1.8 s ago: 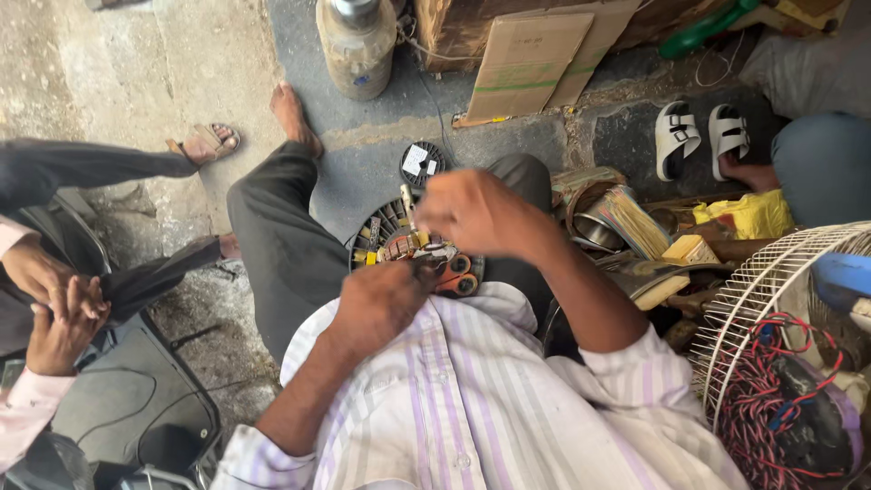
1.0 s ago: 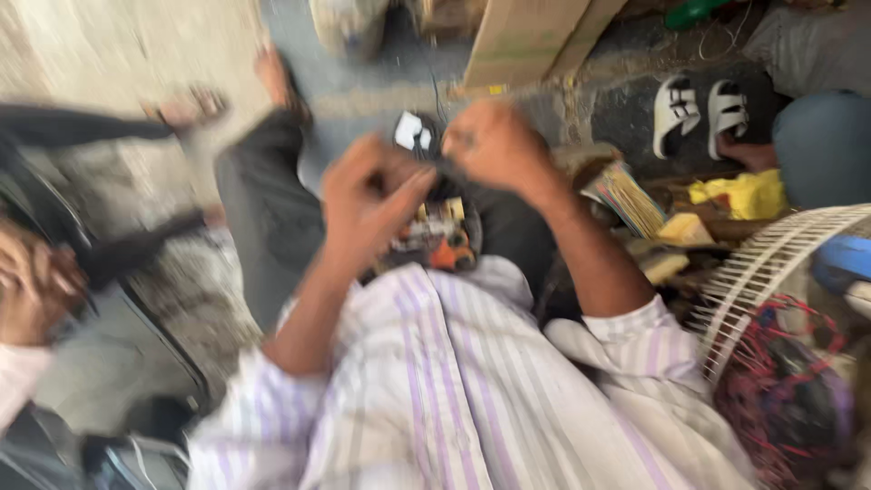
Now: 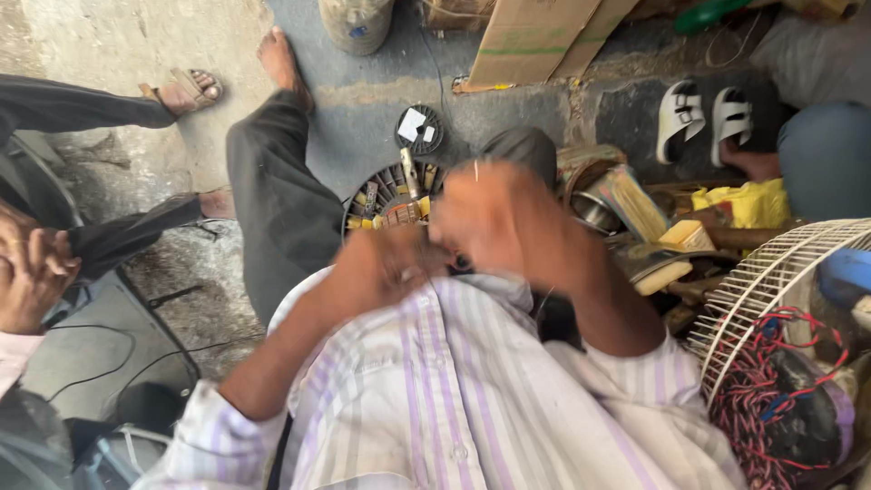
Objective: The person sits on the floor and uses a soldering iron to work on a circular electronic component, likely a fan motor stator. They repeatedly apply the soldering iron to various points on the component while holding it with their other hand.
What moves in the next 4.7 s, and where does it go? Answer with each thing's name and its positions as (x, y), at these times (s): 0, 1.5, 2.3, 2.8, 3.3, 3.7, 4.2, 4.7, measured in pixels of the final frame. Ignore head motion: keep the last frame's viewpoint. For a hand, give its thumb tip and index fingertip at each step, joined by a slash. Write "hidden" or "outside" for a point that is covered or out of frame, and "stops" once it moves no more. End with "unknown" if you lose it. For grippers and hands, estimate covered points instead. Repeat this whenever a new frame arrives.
thin copper winding wire: hidden (435, 168) (483, 180) (443, 192) (436, 222) (427, 213) (418, 203) hidden
left hand: (424, 258)/(416, 250) (418, 219)/(394, 232) (406, 184)/(398, 181) (432, 174)/(418, 166) (432, 257)/(435, 248) (417, 175)/(415, 166) (415, 261)/(409, 251) (411, 248)/(411, 233)
right hand: (446, 239)/(453, 234) (447, 158)/(449, 151) (497, 165)/(501, 151) (466, 199)/(471, 190) (449, 219)/(450, 210) (430, 197)/(433, 199) (429, 178)/(432, 167) (477, 175)/(499, 145)

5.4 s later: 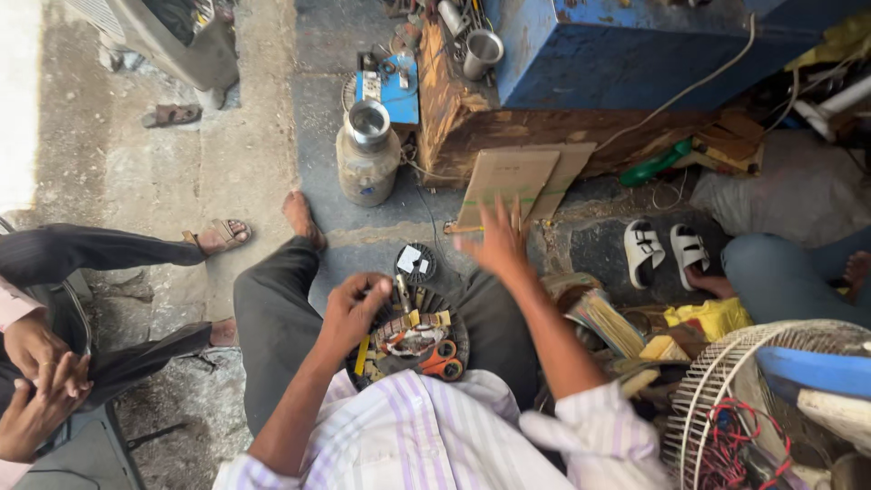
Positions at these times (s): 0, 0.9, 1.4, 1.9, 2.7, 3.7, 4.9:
right hand: (453, 245)/(478, 199) (537, 160)/(568, 159) (462, 278)/(476, 266) stops

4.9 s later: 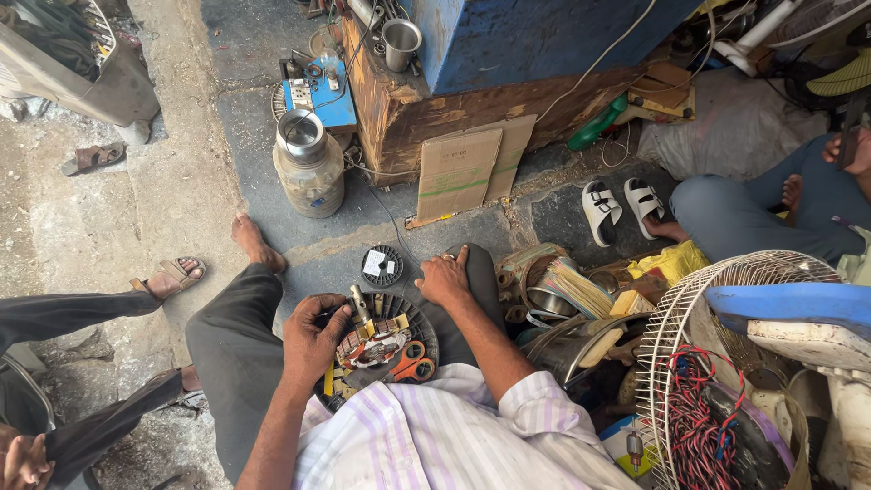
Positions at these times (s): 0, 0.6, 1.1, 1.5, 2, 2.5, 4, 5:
thin copper winding wire: hidden hidden hidden hidden hidden hidden (365, 319) (380, 342)
left hand: (347, 309)/(344, 303) (348, 312)/(345, 306) (348, 313)/(344, 308) (348, 313)/(344, 308) (347, 314)/(344, 308) (346, 311)/(341, 305) (367, 348)/(361, 333) (382, 314)/(376, 310)
right hand: (417, 284)/(428, 272) (417, 286)/(428, 274) (417, 287)/(427, 274) (417, 286)/(426, 273) (417, 285)/(426, 273) (416, 286)/(425, 274) (378, 313)/(367, 312) (395, 337)/(407, 334)

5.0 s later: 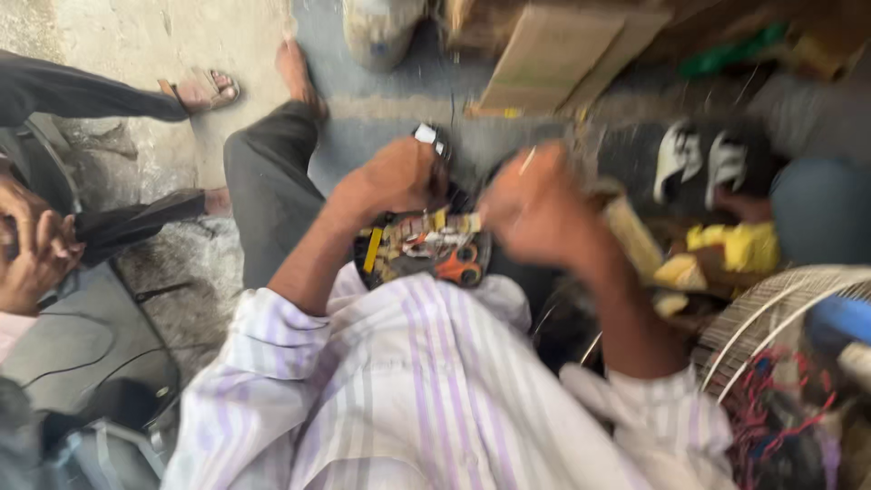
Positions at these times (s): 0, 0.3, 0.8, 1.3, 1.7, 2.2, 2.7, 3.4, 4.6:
thin copper winding wire: (459, 219) (464, 230) (493, 124) (485, 145) (478, 163) (464, 203) (459, 170) (472, 180) (457, 149)
left hand: (461, 187)/(454, 180) (438, 253)/(452, 245) (457, 141)/(449, 137) (448, 245)/(463, 235) (449, 204)/(446, 165) (449, 163)/(441, 156) (442, 208)/(444, 199) (445, 141)/(443, 136) (445, 179)/(428, 184)
right hand: (474, 218)/(488, 219) (480, 233)/(480, 224) (531, 105)/(532, 106) (466, 256)/(473, 248) (501, 141)/(505, 136) (486, 239)/(494, 236) (463, 132)/(467, 122) (503, 201)/(503, 199) (459, 146)/(464, 137)

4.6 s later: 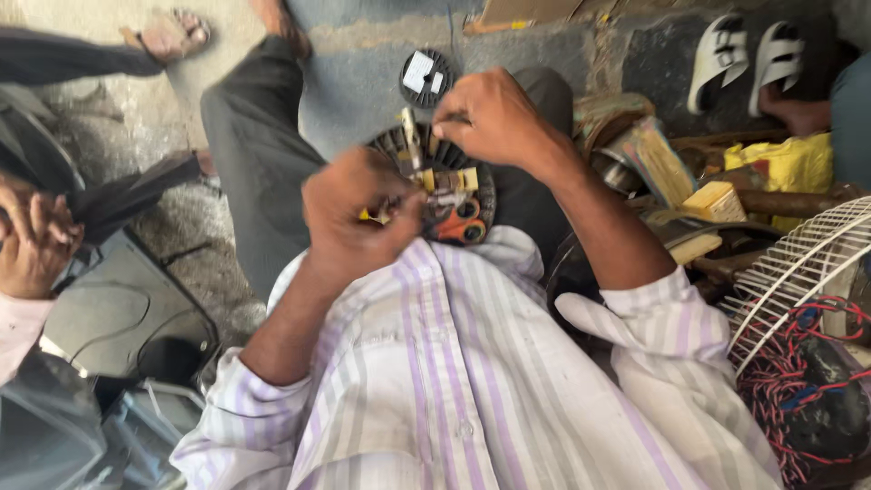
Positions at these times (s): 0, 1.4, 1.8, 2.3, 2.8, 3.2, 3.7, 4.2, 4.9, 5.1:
thin copper winding wire: (430, 152) hidden (414, 232) (444, 176) (429, 231) (434, 191) (430, 188) hidden hidden hidden
left hand: (419, 189)/(400, 197) (438, 168)/(433, 160) (421, 270)/(420, 262) (427, 184)/(416, 179) (428, 275)/(432, 265) (420, 258)/(422, 239) (427, 241)/(427, 226) (435, 241)/(427, 229) (421, 224)/(414, 207) (422, 219)/(415, 204)
right hand: (434, 147)/(439, 136) (459, 214)/(469, 210) (437, 219)/(440, 209) (464, 185)/(470, 179) (439, 242)/(441, 229) (437, 170)/(444, 162) (433, 167)/(441, 163) (551, 77)/(577, 59) outside outside

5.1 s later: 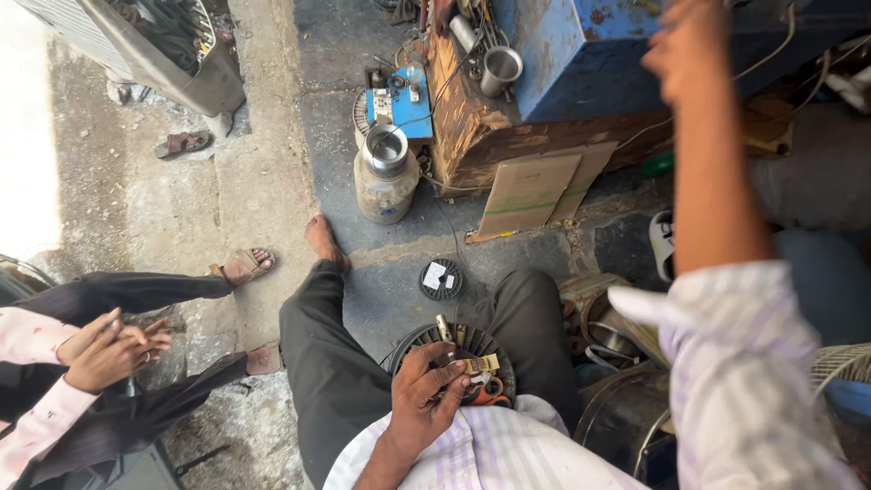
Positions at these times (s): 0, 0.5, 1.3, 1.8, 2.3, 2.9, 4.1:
left hand: (468, 379)/(462, 367) (468, 379)/(464, 365) (468, 383)/(467, 368) (473, 389)/(470, 374) (477, 405)/(479, 381) (481, 399)/(479, 386) (467, 393)/(463, 385)
right hand: (611, 46)/(616, 57) (422, 318)/(438, 324) (426, 314)/(442, 323) (428, 314)/(442, 322) (433, 318)/(441, 325) (428, 311)/(447, 321) (438, 304)/(449, 313)

